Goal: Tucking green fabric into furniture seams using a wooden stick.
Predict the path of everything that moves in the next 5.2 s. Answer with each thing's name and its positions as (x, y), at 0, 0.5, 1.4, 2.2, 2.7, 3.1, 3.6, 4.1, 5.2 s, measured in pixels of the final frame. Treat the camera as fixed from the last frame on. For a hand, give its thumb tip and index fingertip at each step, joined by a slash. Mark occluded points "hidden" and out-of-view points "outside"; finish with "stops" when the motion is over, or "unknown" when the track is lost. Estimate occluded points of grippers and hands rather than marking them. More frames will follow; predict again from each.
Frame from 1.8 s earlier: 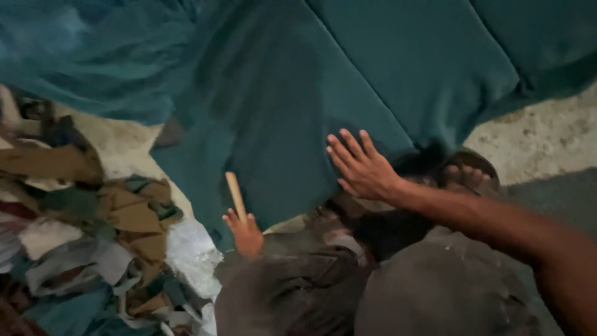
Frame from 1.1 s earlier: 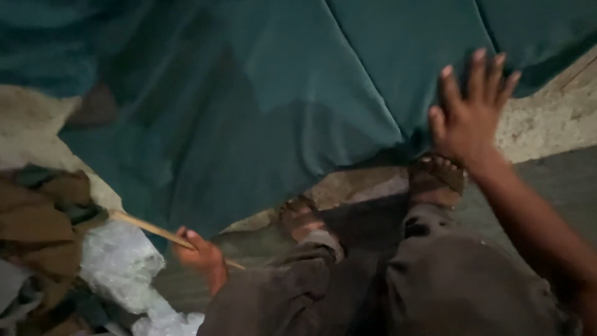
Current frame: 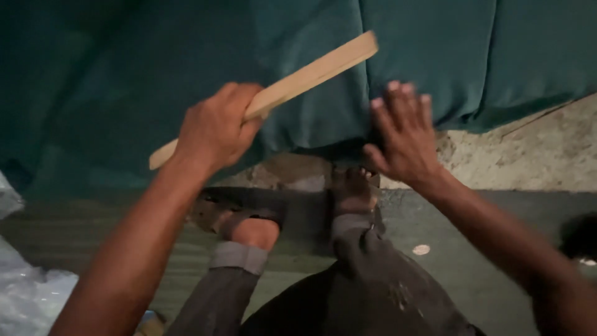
flat wooden stick: (261, 103) (217, 93) (324, 78) (322, 66) (373, 51) (371, 53) (392, 103) (403, 78) (536, 91)
left hand: (258, 112)/(255, 90) (224, 100)/(219, 83) (339, 81)/(336, 65) (337, 74)/(337, 59) (401, 64)/(397, 56) (441, 51)/(430, 62) (502, 69)/(468, 74) (508, 50)/(465, 59) outside/(357, 3)
right hand: (371, 141)/(384, 95) (382, 110)/(414, 63) (451, 111)/(450, 124) (473, 111)/(463, 119) (451, 95)/(450, 102) (446, 99)/(443, 113) (441, 101)/(441, 112) (438, 102)/(437, 114) (587, 92)/(561, 100)

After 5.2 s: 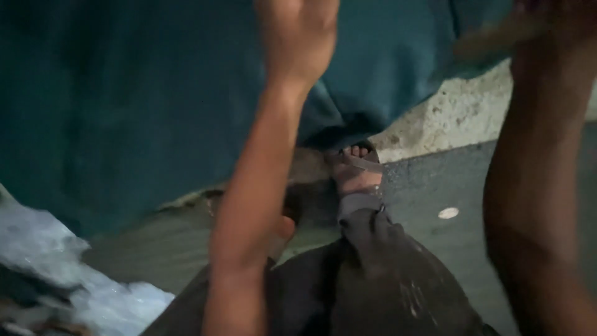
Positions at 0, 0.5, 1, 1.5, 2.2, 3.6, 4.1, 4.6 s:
flat wooden stick: (527, 28) outside outside outside outside (469, 86) (514, 25) outside
left hand: outside/(306, 3) (259, 35)/(243, 14) (411, 94)/(417, 59) (427, 100)/(444, 64) (433, 76)/(449, 44) (432, 92)/(440, 63) (432, 91)/(424, 80) (426, 105)/(426, 91)
right hand: (584, 14)/(558, 29) outside outside outside outside (455, 77)/(472, 37) unknown

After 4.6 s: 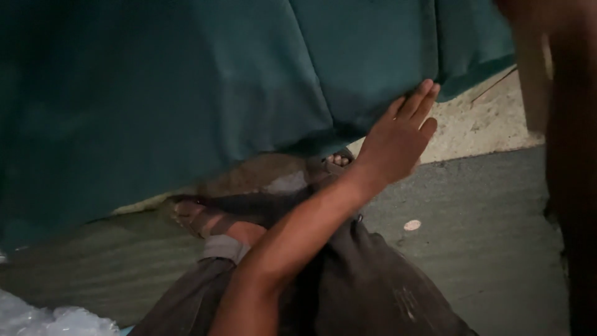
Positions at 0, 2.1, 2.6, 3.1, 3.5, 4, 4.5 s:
flat wooden stick: (528, 33) (533, 142) (452, 157) outside (284, 51) outside (285, 7)
left hand: (421, 135)/(422, 123) (423, 122)/(447, 82) (470, 59)/(478, 47) outside outside/(372, 6) outside outside
right hand: (544, 5)/outside (521, 160)/(539, 98) (534, 118)/(518, 106) (455, 122)/(469, 116) (428, 128)/(438, 120) (445, 132)/(461, 119) (450, 96)/(469, 81)

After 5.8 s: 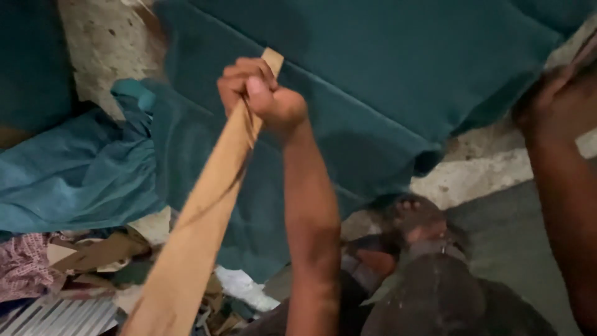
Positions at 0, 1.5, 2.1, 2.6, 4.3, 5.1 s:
flat wooden stick: (224, 163) (169, 226) (202, 208) (244, 215) (205, 276) (319, 206)
left hand: (245, 83)/(250, 87) (182, 184)/(197, 189) (234, 151)/(233, 163) (275, 150)/(271, 161) (259, 214)/(250, 203) (355, 230)/(358, 222)
right hand: (559, 57)/(578, 29) (575, 72)/(554, 91) (564, 77)/(579, 63) (548, 77)/outside unknown

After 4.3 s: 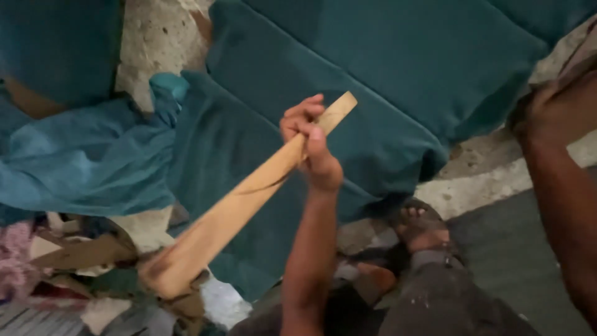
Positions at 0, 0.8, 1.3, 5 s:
flat wooden stick: (261, 182) (354, 150) (575, 254) hidden
left hand: (315, 129)/(307, 123) (386, 165)/(387, 164) (508, 293)/(517, 280) (346, 31)/outside

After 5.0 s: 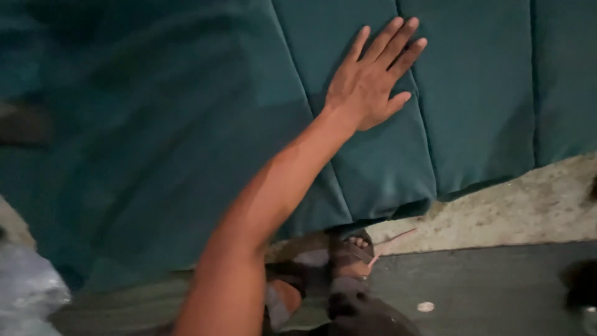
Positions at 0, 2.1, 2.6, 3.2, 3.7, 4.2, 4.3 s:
flat wooden stick: hidden hidden (478, 206) (468, 146) (430, 217) (405, 266) (404, 267)
left hand: (411, 89)/(427, 36) (419, 101)/(413, 51) (409, 141)/(415, 96) (426, 114)/(416, 54) (411, 147)/(419, 102) (355, 257)/(367, 234) (353, 254)/(367, 236)

